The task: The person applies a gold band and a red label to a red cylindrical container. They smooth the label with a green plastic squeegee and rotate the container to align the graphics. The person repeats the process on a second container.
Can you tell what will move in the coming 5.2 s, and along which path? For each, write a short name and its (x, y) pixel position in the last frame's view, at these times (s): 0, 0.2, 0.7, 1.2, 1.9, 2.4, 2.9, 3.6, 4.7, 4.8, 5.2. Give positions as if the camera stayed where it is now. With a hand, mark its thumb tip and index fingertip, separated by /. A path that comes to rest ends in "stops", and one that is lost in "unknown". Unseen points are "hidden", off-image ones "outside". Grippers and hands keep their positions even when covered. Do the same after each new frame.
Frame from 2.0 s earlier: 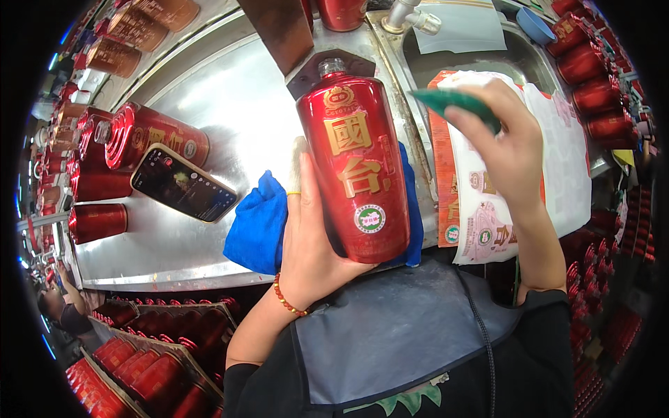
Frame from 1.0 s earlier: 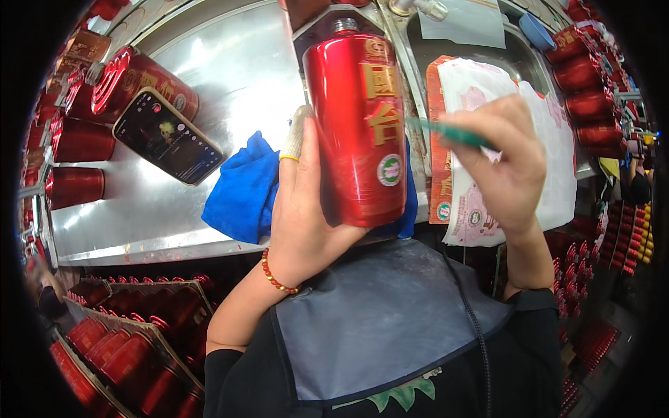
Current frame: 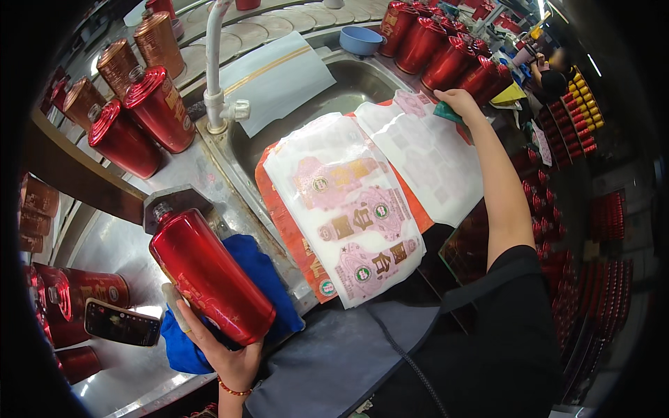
green plastic squeegee: (446, 112) (439, 111) (437, 104) (389, 144) (280, 291) (257, 277) (301, 296) (297, 298) (297, 302) (296, 301) (302, 295)
decal label with gold seal and planet: (412, 102) (409, 103) (409, 99) (251, 157) (183, 340) (215, 301) (224, 288) (221, 282) (224, 290) stops
left hand: (259, 325)/(176, 301) (264, 328)/(185, 308) (266, 325)/(202, 304) (276, 320)/(185, 297) (284, 342)/(185, 271) (226, 292)/(175, 256) (209, 290)/(180, 251) (195, 271)/(189, 247) (201, 265)/(182, 238) (201, 265)/(182, 237) (196, 290)/(176, 251)
right hand: (431, 93)/(437, 103) (420, 101)/(428, 101) (420, 94)/(421, 95) (359, 112)/(355, 108) (235, 275)/(231, 266) (211, 251)/(213, 239) (245, 288)/(231, 239) (235, 288)/(227, 238) (240, 291)/(229, 246) (242, 292)/(229, 246) (247, 281)/(233, 242)

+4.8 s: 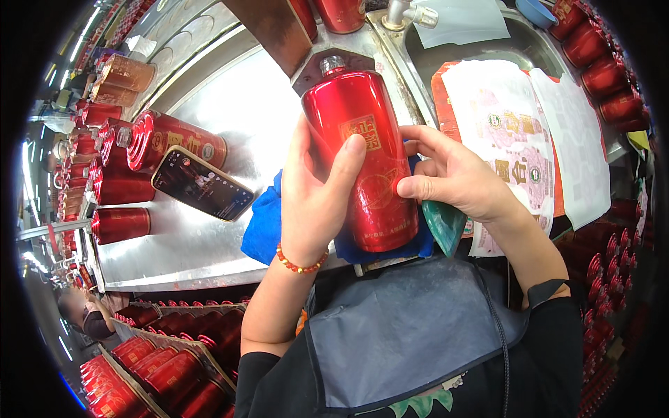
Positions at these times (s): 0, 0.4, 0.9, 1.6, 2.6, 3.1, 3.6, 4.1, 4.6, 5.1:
red bottle with gold lettering: (361, 159) (360, 158) (366, 156) (364, 157) (363, 155) (361, 156) (363, 157) (373, 160) (373, 153) (375, 149)
green plastic squeegee: (444, 223) (451, 219) (451, 217) (446, 223) (449, 220) (450, 226) (462, 131) (424, 248) (431, 202) (403, 257)
decal label with gold seal and planet: (372, 177) (373, 176) (382, 173) (377, 176) (374, 170) (371, 169) (372, 172) (380, 155) (382, 155) (399, 159)
left hand: (358, 140)/(336, 107) (338, 166)/(322, 120) (348, 179)/(330, 133) (356, 124)/(326, 93) (352, 180)/(323, 131) (358, 189)/(324, 132) (379, 235)/(305, 134) (397, 225)/(318, 140) (399, 222)/(319, 138) (400, 219)/(328, 139)
right hand: (398, 187)/(385, 138) (406, 178)/(391, 136) (410, 178)/(395, 138) (399, 184)/(390, 145) (404, 179)/(392, 141) (401, 197)/(391, 144) (457, 99)/(433, 96) (452, 241)/(433, 240) (458, 237)/(429, 230) (440, 246)/(399, 241)

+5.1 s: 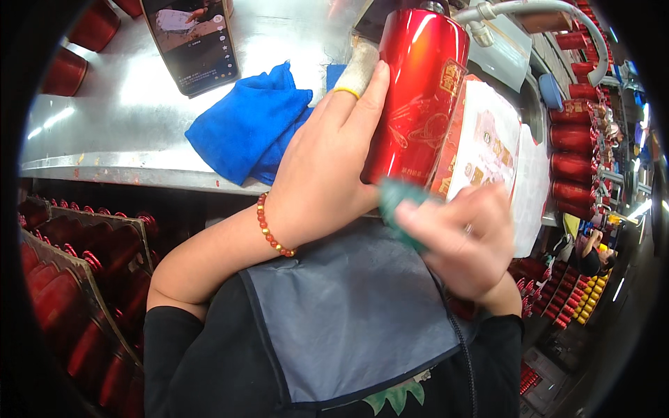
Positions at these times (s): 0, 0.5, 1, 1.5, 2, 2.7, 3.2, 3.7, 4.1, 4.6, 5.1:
red bottle with gold lettering: (418, 96) (423, 94) (404, 108) (388, 108) (374, 100) (396, 97) (410, 95) (398, 95) (388, 95) (376, 105) (368, 114)
green plastic squeegee: (402, 209) (422, 164) (471, 92) (503, 68) (450, 148) (448, 128) (401, 193) (442, 159) (447, 192) (520, 88) (515, 76)
decal label with gold seal and planet: (435, 117) (437, 114) (426, 126) (409, 126) (391, 116) (430, 118) (430, 116) (401, 106) (400, 101) hidden hidden
left hand: (388, 174)/(388, 59) (386, 161)/(400, 70) (380, 186)/(368, 78) (366, 191)/(357, 78) (349, 184)/(351, 76) (372, 172)/(380, 74) (373, 177)/(375, 73) (358, 175)/(358, 75) (372, 183)/(404, 90) (362, 194)/(359, 96) (351, 198)/(359, 111)
right hand: (434, 212)/(422, 188) (438, 204)/(413, 176) (470, 115)/(470, 83) (487, 84)/(493, 56) (453, 145)/(456, 124) (445, 155)/(441, 128) (446, 166)/(429, 151) (443, 176)/(441, 157) (452, 199)/(457, 159) (522, 67)/(517, 74) (511, 58)/(515, 65)

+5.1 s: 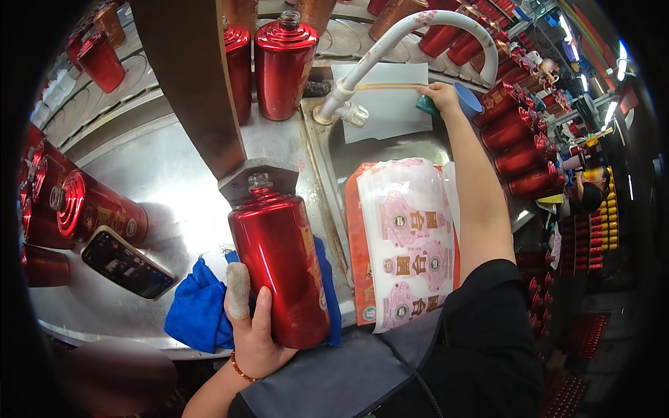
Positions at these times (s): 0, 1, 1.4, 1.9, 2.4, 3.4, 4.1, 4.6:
green plastic squeegee: (426, 104) (435, 89) (436, 123) (427, 97) (426, 101) (485, 348) (384, 368) (382, 345)
thin gold band: (385, 86) (383, 85) (383, 85) (388, 86) (390, 80) (374, 361) (339, 344) (318, 324)
left hand: (302, 327)/(259, 286) (296, 322)/(251, 284) (298, 321)/(254, 282) (299, 325)/(257, 285) (298, 323)/(254, 281) (319, 370)/(323, 353) (319, 354)/(317, 348) (292, 334)/(287, 335)
right hand: (414, 89)/(421, 93) (423, 68)/(417, 78) (434, 102)/(432, 114) (413, 82)/(416, 87) (421, 72)/(429, 75) (456, 322)/(452, 319) (344, 356)/(338, 342) (342, 314)/(349, 316)

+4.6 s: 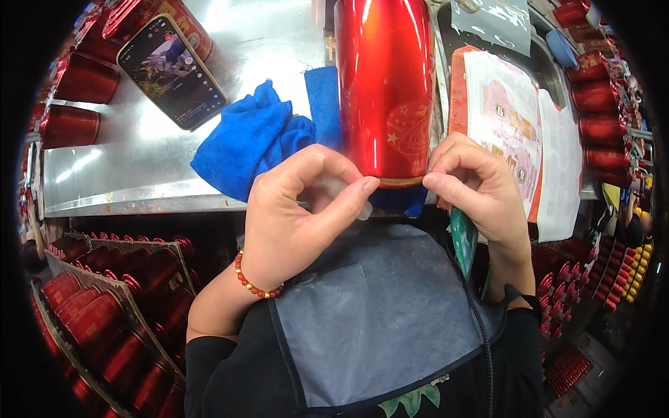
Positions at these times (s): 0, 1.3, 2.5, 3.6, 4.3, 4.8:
red bottle with gold lettering: (386, 84) (386, 93) (386, 97) (396, 91) (384, 96) (377, 94)
green plastic squeegee: (464, 236) (481, 242) (465, 235) (462, 227) (463, 230) (455, 228)
thin gold band: (399, 182) (415, 182) (404, 182) (396, 182) stops
left hand: (364, 185)/(356, 186) (389, 182)/(334, 92) (382, 182)/(333, 98) (343, 208)/(350, 178) (373, 173)/(340, 86) (357, 217)/(377, 197)
right hand: (427, 182)/(435, 185) (444, 186)/(453, 189) (430, 179)/(436, 183) (428, 180)/(440, 183) (428, 180)/(438, 184) (416, 177)/(429, 183)

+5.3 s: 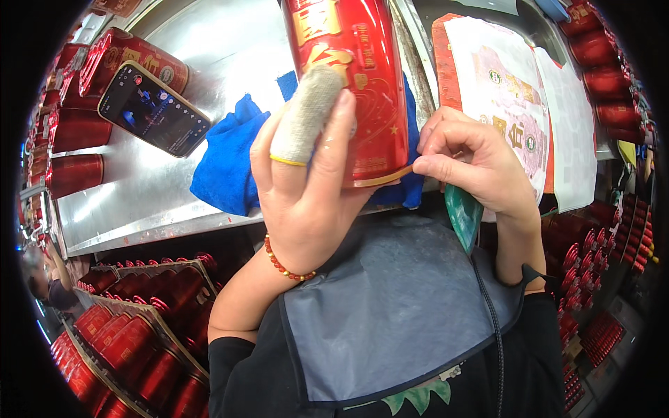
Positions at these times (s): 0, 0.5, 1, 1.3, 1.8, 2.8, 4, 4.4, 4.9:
thin gold band: (385, 179) (378, 179) (391, 175) (378, 178) (371, 179) (385, 179) (373, 182) (379, 180) (381, 180)
left hand: (384, 174)/(343, 95) (364, 189)/(303, 101) (364, 176)/(299, 94) (360, 184)/(299, 106) (373, 209)/(402, 195) (350, 216)/(361, 198) (351, 190)/(306, 105) (355, 178)/(308, 102) (361, 179)/(310, 99)
right hand: (419, 168)/(430, 171) (425, 172)/(438, 174) (431, 169)/(441, 169) (419, 164)/(429, 164) (412, 165)/(426, 165) (409, 164)/(420, 166) (409, 169)/(416, 146) (399, 172)/(402, 111) (399, 174)/(398, 108)

